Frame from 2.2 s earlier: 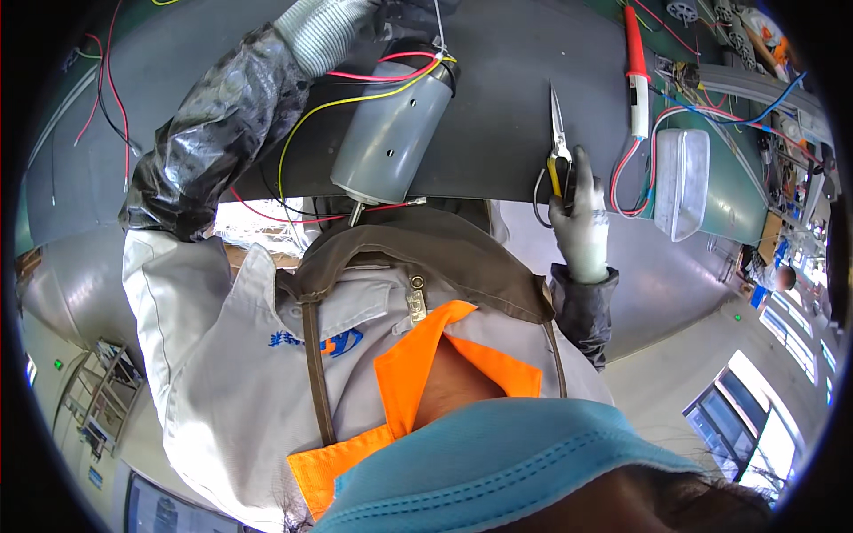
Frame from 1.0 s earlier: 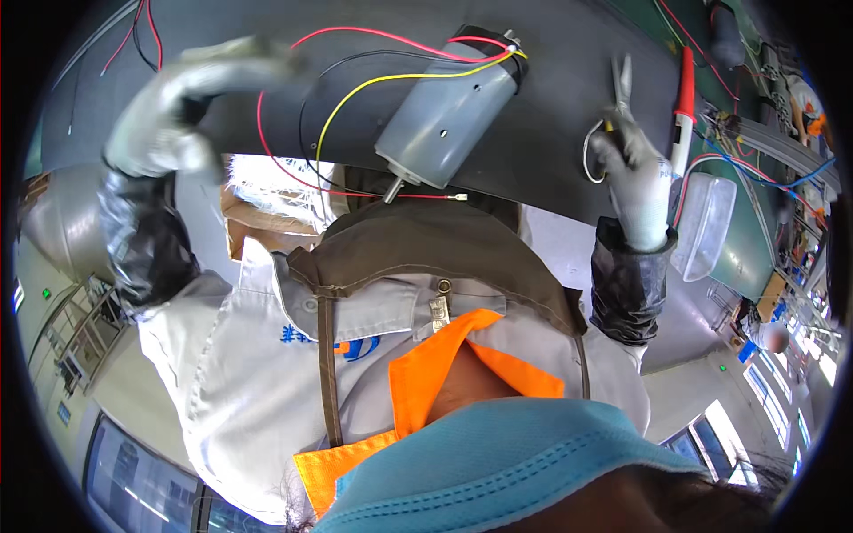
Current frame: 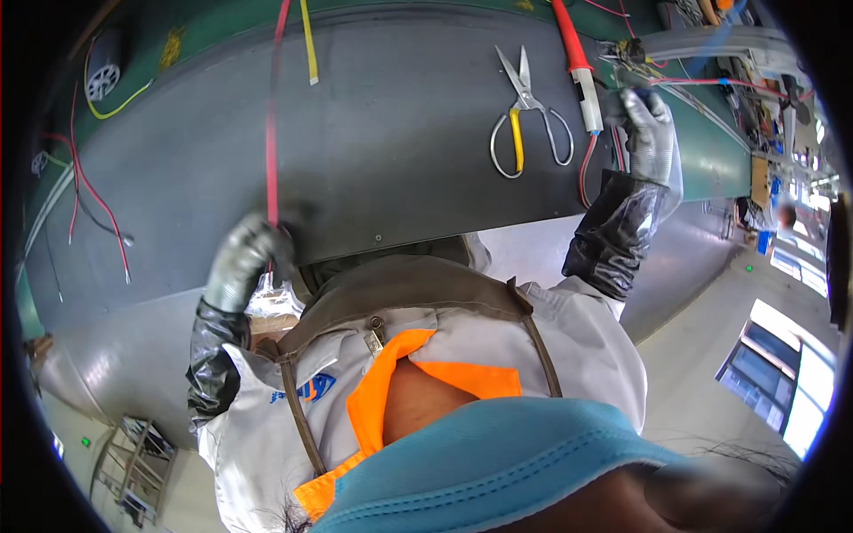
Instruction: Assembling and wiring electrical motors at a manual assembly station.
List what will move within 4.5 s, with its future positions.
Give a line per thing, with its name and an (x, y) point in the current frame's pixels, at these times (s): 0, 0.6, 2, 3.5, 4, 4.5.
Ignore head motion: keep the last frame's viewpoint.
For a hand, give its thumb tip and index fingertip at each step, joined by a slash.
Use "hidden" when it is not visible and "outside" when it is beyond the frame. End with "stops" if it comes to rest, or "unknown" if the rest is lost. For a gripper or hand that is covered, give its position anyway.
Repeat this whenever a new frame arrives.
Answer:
grey cylindrical motor with wires: hidden hidden outside outside outside (371, 188)
red and white test probe: (577, 60) (577, 60) outside (584, 73) stops
blue test lead with clip: (693, 64) (543, 209) (516, 160) (680, 50) stops
left hand: (263, 234)/(278, 223) (358, 119)/(390, 113) (378, 118)/(401, 113) outside outside (327, 192)/(295, 152)
right hand: (620, 94)/(617, 84) (458, 171)/(447, 120) (474, 13)/outside (636, 131)/(638, 129) (682, 136)/(685, 128) (530, 147)/(511, 121)

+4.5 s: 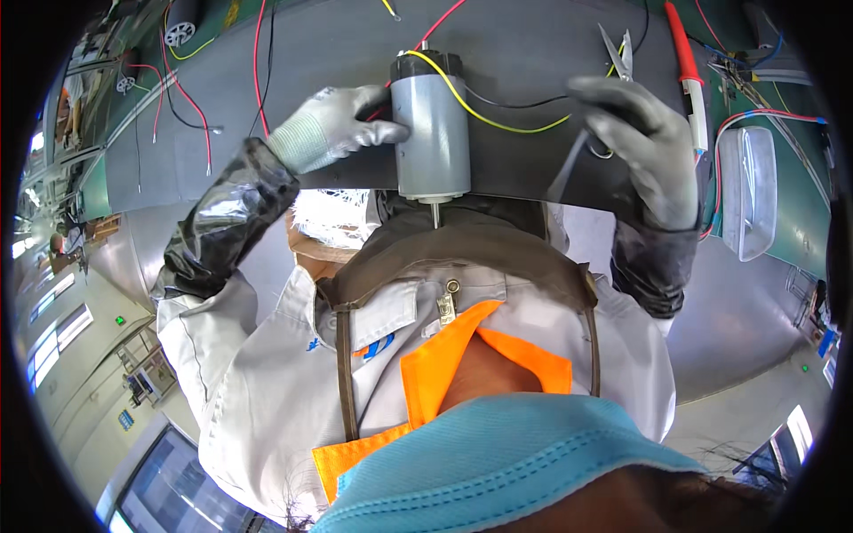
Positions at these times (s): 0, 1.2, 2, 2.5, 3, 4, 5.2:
white zip tie: (570, 160) (442, 120) (431, 86) (424, 48) (425, 45) (389, 80) (437, 93)
left hand: (402, 132)/(384, 94) (402, 81)/(401, 91) (393, 64)/(410, 76) (423, 61)/(428, 66) (415, 64)/(426, 67) (384, 79)/(404, 73) (407, 72)/(420, 68)
right hand: (607, 121)/(591, 91) (503, 63)/(486, 36) (466, 94)/(438, 64) (475, 85)/(458, 60) (491, 88)/(479, 68) (450, 163)/(419, 147) (474, 59)/(461, 25)

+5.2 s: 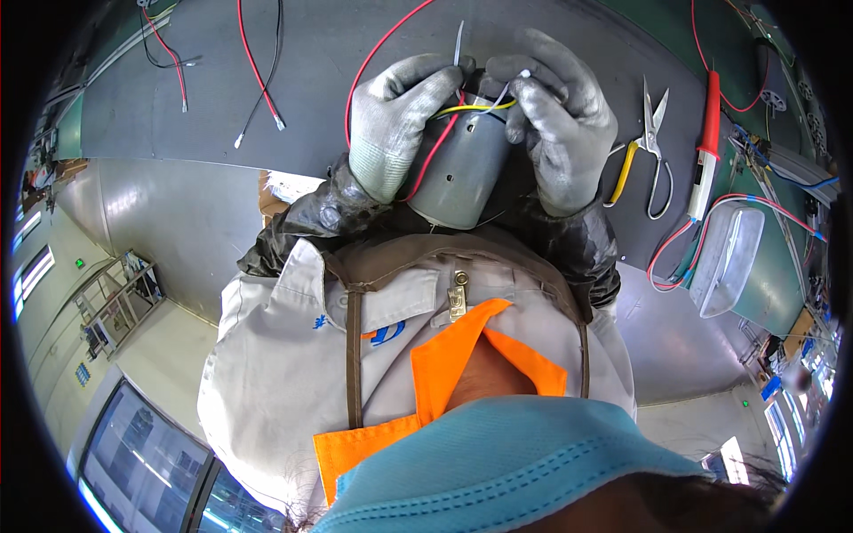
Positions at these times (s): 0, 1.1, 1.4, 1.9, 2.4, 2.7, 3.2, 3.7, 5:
white zip tie: (477, 107) (491, 81) (494, 74) (495, 90) (542, 86) (527, 81) (508, 74) (520, 54) (500, 49)
left hand: (451, 75)/(462, 69) (460, 99)/(468, 86) (461, 96)/(466, 83) (480, 106)/(484, 80) (501, 131)/(499, 71) (539, 187)/(557, 112) (484, 136)/(494, 111) (436, 119)/(455, 77) (479, 98)/(466, 99)
right hand: (529, 85)/(525, 42) (512, 84)/(519, 18) (520, 82)/(537, 18) (519, 91)/(508, 65) (570, 83)/(562, 70) (553, 74)/(547, 70) (552, 69)/(539, 64) (560, 31)/(554, 29) (533, 20)/(533, 22)

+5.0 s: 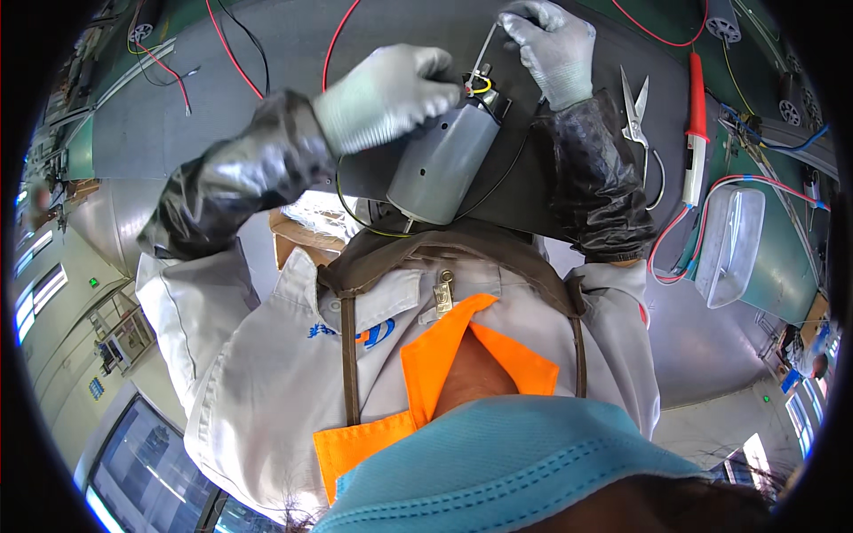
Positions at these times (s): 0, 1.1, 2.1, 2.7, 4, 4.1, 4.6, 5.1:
grey cylindrical motor with wires: (448, 156) (446, 180) outside stops
scissors with a yellow handle: (634, 132) (634, 132) (628, 194) (588, 139) (634, 143) stops
blue test lead with clip: (789, 148) (789, 148) (789, 148) (789, 148) hidden hidden (746, 83) (590, 211)
white zip tie: (482, 53) hidden (527, 67) (499, 92) hidden hidden hidden hidden
left hand: (456, 98)/(446, 101) (460, 137)/(486, 115) (520, 30)/(540, 37) (413, 29)/(409, 14) (267, 187)/(290, 169) (280, 219)/(307, 212) (428, 112)/(466, 108) (434, 77)/(465, 68)
right hand: (506, 21)/(506, 23) (490, 21)/(479, 16) (595, 224)/(615, 180) (591, 174)/(608, 127) (326, 238)/(321, 216) (341, 258)/(331, 239) (702, 129)/(701, 120) (522, 156)/(515, 119)

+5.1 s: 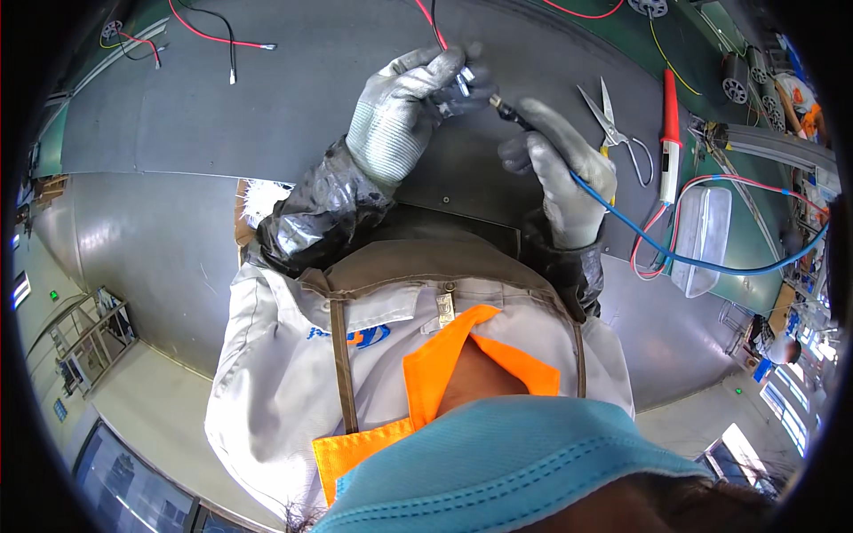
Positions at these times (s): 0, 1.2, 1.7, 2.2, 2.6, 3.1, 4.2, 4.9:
grey cylindrical motor with wires: hidden hidden hidden outside outside outside (442, 130) (422, 129)
red and white test probe: (672, 133) (672, 133) outside outside (654, 98) (661, 121) stops
blue test lead with clip: (593, 195) (548, 125) (556, 150) (526, 149) (527, 156) (713, 147) stops
left hand: (445, 58)/(471, 56) (425, 65)/(451, 59) (424, 78)/(451, 81) (418, 86)/(443, 78) (414, 64)/(454, 75) (244, 60)/(210, 37) (446, 161)/(402, 94) (434, 90)/(399, 91)
right hand: (527, 141)/(520, 106) (606, 127)/(635, 96) (548, 12)/outside (560, 14)/outside (620, 143)/(639, 94) (611, 93)/(613, 72) (495, 128)/(508, 72) (321, 207)/(322, 189)

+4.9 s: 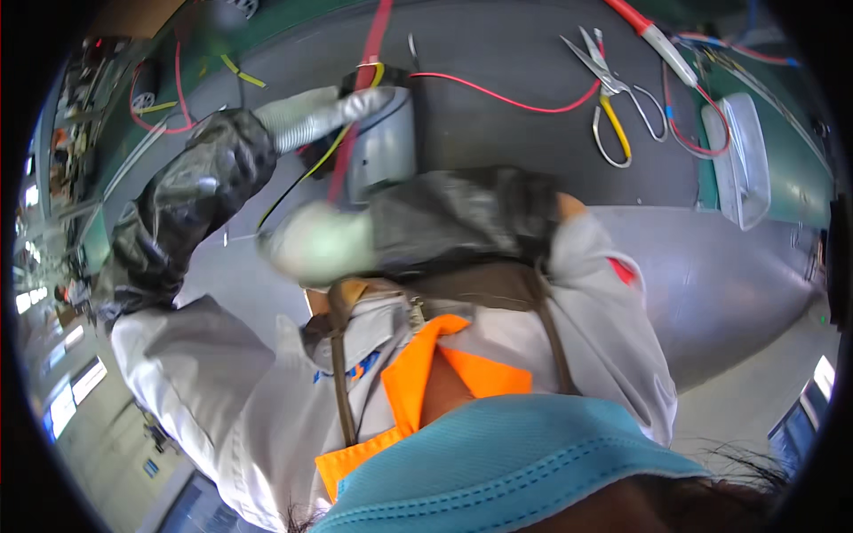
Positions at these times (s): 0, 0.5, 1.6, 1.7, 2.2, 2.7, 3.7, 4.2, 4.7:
grey cylindrical motor with wires: (381, 140) (374, 134) (344, 149) (351, 151) (360, 157) (369, 157) (395, 160) stops
white zip tie: hidden hidden hidden hidden hidden (517, 138) (396, 77) (410, 91) (416, 74)
left hand: (367, 101)/(352, 114) (338, 142)/(327, 101) (340, 157)/(334, 134) (350, 153)/(338, 124) (345, 145)/(343, 130) (339, 120)/(322, 147) (372, 92)/(379, 98) (392, 87)/(393, 86) (387, 82)/(391, 86)
right hand: (322, 241)/(318, 225) (421, 161)/(399, 137) (367, 213)/(353, 203) (417, 190)/(400, 177) (705, 94)/(717, 106) (569, 70)/(551, 60) (410, 73)/(399, 55) (410, 81)/(399, 67) (430, 75)/(428, 45)

